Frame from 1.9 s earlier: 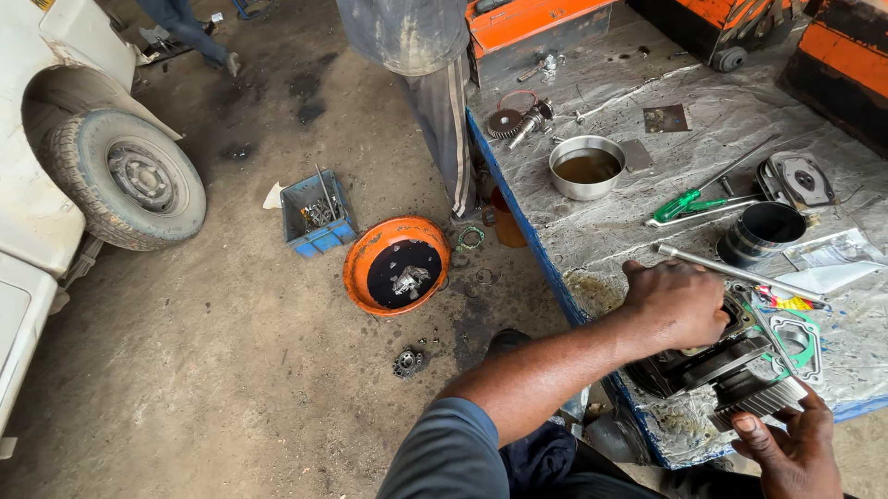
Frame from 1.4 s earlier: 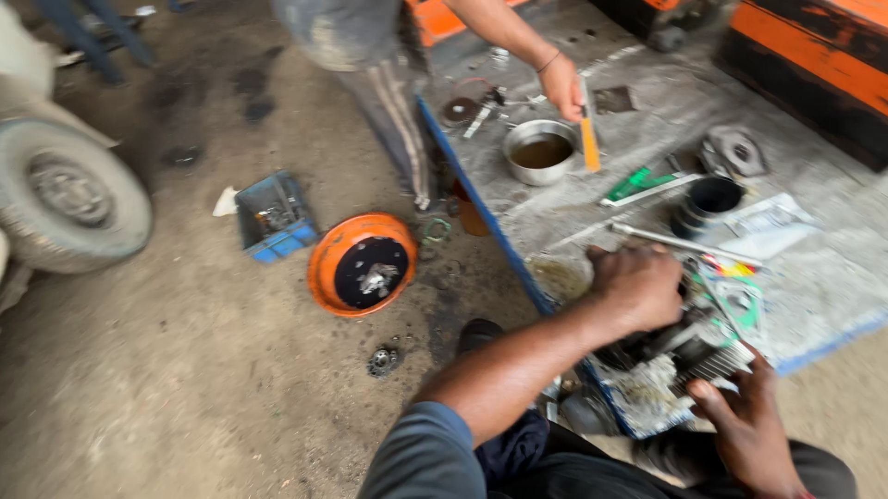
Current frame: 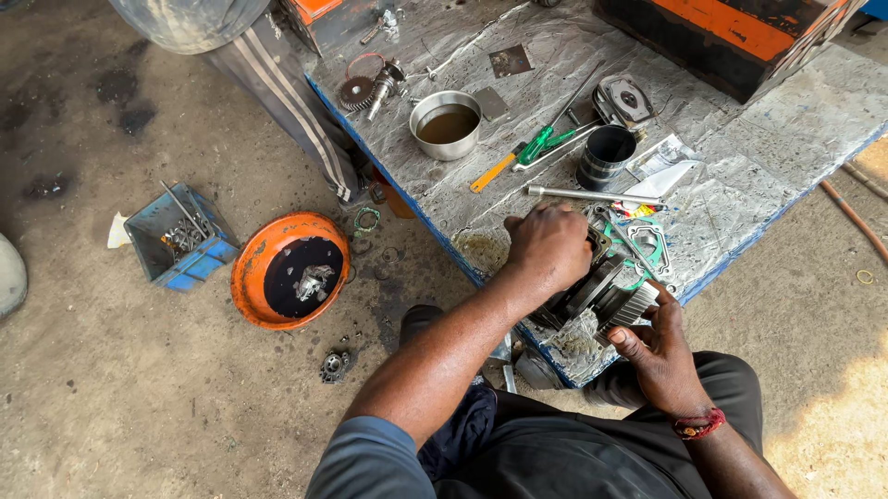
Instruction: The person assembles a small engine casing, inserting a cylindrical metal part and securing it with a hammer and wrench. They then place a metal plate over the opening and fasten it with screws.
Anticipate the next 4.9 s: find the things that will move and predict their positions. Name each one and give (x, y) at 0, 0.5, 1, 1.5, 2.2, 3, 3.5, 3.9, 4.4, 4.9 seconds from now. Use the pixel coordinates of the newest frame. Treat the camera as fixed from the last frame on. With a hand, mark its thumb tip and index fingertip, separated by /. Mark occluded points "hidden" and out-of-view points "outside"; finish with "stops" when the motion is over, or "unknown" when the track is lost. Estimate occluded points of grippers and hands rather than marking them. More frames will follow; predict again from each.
small engine casing with gear: (594, 288) (595, 289) (595, 289) (594, 289) (544, 266) (520, 266) (530, 261) (524, 259) (507, 255) (541, 260)
left hand: (585, 249)/(573, 242) (583, 247)/(574, 242) (585, 247)/(573, 238) (583, 248)/(571, 244) (518, 204)/(518, 199) (499, 204)/(513, 204) (483, 216)/(496, 205) (557, 311)/(481, 219) (548, 298)/(485, 218) (525, 221)/(525, 217)
right hand: (616, 333)/(648, 281) (615, 334)/(646, 281) (615, 336)/(646, 281) (616, 335)/(647, 280) (575, 238)/(573, 222) (530, 241)/(541, 227) (545, 239)/(554, 226) (526, 236)/(537, 208) (497, 320)/(492, 232) (666, 247)/(633, 257)

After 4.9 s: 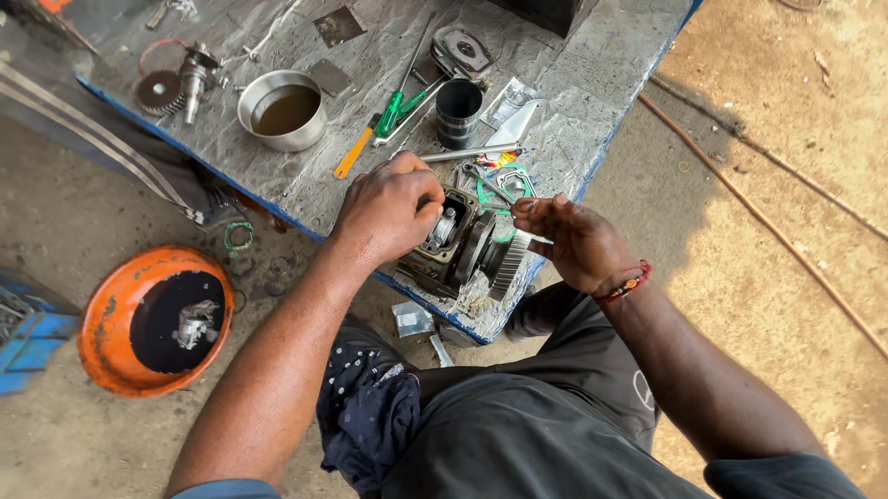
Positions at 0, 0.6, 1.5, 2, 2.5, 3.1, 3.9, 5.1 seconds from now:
small engine casing with gear: (461, 243) (482, 242) (501, 264) (454, 249) (454, 249) (454, 249) (454, 249) (461, 243)
cylindrical metal socket: hidden hidden hidden hidden hidden (605, 118) (455, 149) hidden
left hand: (434, 205)/(432, 201) (465, 209)/(452, 203) (476, 205)/(466, 198) (499, 200)/(496, 183) unknown
right hand: (565, 198)/(539, 214) (547, 263)/(532, 229) (550, 261)/(556, 214) unknown

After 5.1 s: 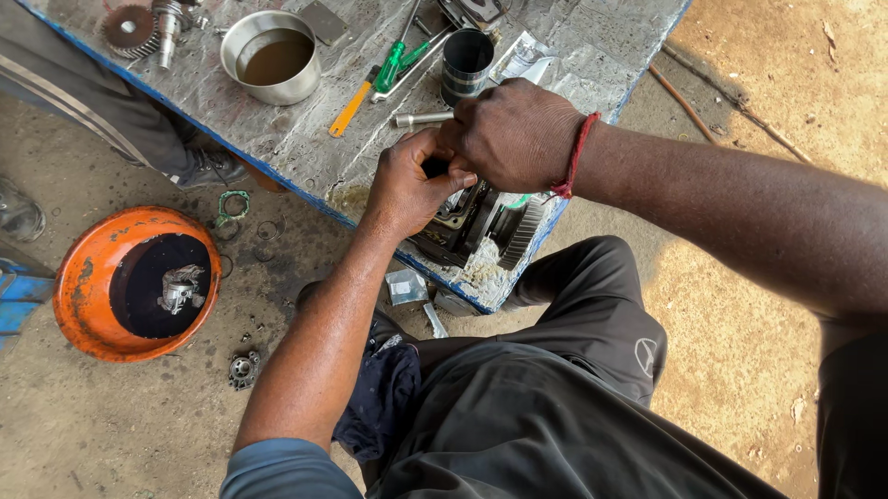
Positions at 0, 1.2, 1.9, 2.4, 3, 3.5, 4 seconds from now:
small engine casing with gear: (472, 225) (464, 243) (474, 244) (466, 255) (462, 219) stops
cylindrical metal socket: hidden hidden (485, 158) (465, 177) hidden hidden hidden
left hand: (477, 177)/(461, 157) (476, 196)/(456, 191) (487, 197)/(472, 166) (477, 196)/(463, 169) (430, 174)/(450, 137) (439, 172)/(455, 143) (431, 172)/(453, 140)
right hand: (462, 168)/(458, 137) (444, 197)/(451, 159) (489, 182)/(490, 160) (473, 195)/(459, 169) (468, 178)/(452, 154) (458, 185)/(450, 153) (450, 177)/(475, 153)

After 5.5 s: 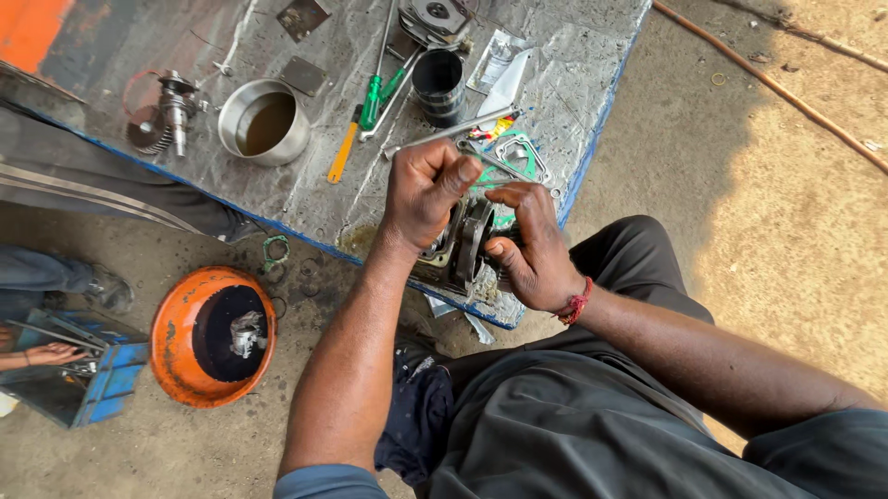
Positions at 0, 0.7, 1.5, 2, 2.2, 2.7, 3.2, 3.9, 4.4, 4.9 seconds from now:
bunch of keys: hidden hidden (154, 134) (154, 134) (154, 134) (154, 134) (361, 165) (551, 194) (640, 358) (627, 382)
left hand: (472, 157)/(451, 185) (374, 156)/(409, 176) (429, 184)/(445, 186) (462, 164)/(466, 204) (457, 181)/(456, 185) (457, 193)/(438, 217) (458, 171)/(430, 195) (447, 208)/(426, 217) (463, 195)/(438, 207) (466, 197)/(442, 208)
right hand: (486, 242)/(491, 190) (484, 288)/(505, 209) (484, 286)/(506, 216) (485, 277)/(508, 212) (483, 277)/(504, 213) (490, 286)/(507, 215) (520, 188)/(512, 176) (569, 196)/(568, 187) (657, 330)/(632, 337) (657, 406)/(643, 395)

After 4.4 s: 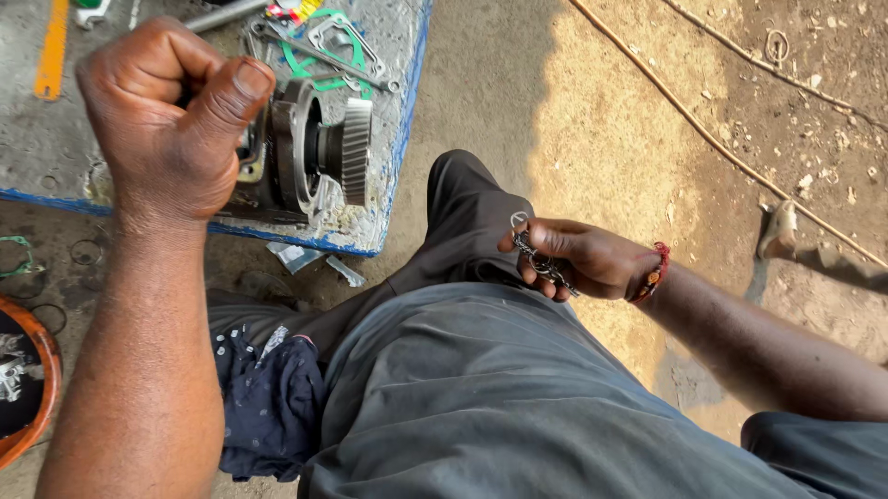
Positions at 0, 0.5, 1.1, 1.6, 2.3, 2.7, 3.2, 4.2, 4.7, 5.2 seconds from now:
small engine casing with gear: (284, 152) (284, 152) (284, 152) (284, 152) (284, 152) (284, 152) (284, 152) (337, 174) (336, 200) (303, 176)
bunch of keys: (538, 259) (522, 292) (485, 277) (515, 281) hidden hidden hidden hidden hidden hidden
left hand: (254, 79)/(223, 112) (261, 83)/(231, 113) (266, 77)/(237, 115) (267, 54)/(239, 94) (266, 64)/(240, 97) (259, 71)/(207, 53) (240, 72)/(191, 110) (298, 56)/(257, 133) (333, 122)/(257, 146) outside/(201, 20)
right hand: (529, 234)/(506, 247) (537, 309)/(523, 303) (504, 295)/(496, 291) (512, 295)/(506, 291) (542, 301)/(522, 256) (542, 296)/(514, 268) (579, 242)/(554, 212) (358, 189)/(363, 99) (368, 189)/(362, 125) (342, 189)/(345, 112)

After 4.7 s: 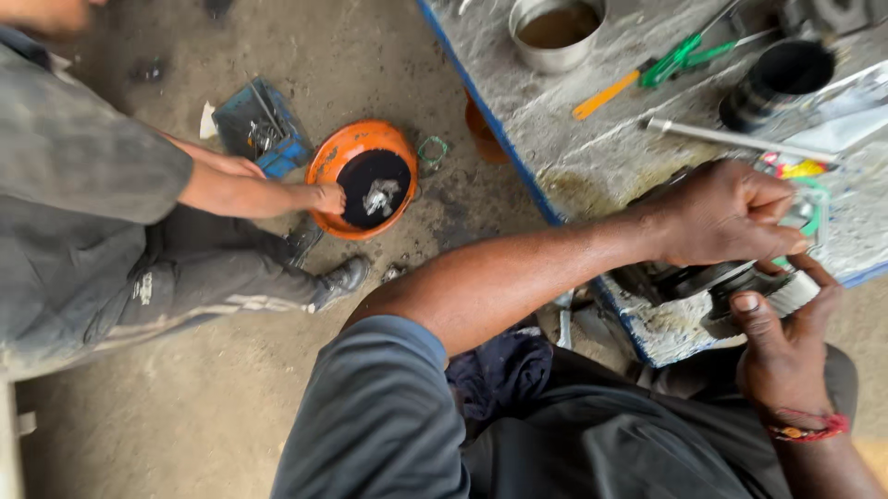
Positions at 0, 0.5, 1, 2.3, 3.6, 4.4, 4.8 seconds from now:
small engine casing with gear: (701, 277) (694, 247) (694, 248) (693, 263) (690, 220) stops
cylindrical metal socket: hidden hidden hidden hidden (357, 252) (387, 249) (454, 241)
metal ratchet wrench: hidden hidden hidden hidden (193, 141) (343, 235) (483, 192)
left hand: (802, 244)/(730, 215) (793, 94)/(781, 133) (773, 149)/(805, 142) (822, 170)/(773, 182) (328, 209)/(324, 222) (348, 216)/(356, 220) (541, 211)/(534, 194)
right hand: (741, 294)/(785, 256) (732, 279)/(782, 238) (710, 284)/(776, 245) (694, 299)/(785, 251) (725, 303)/(763, 247) (675, 321)/(674, 271) (550, 286)/(545, 203)

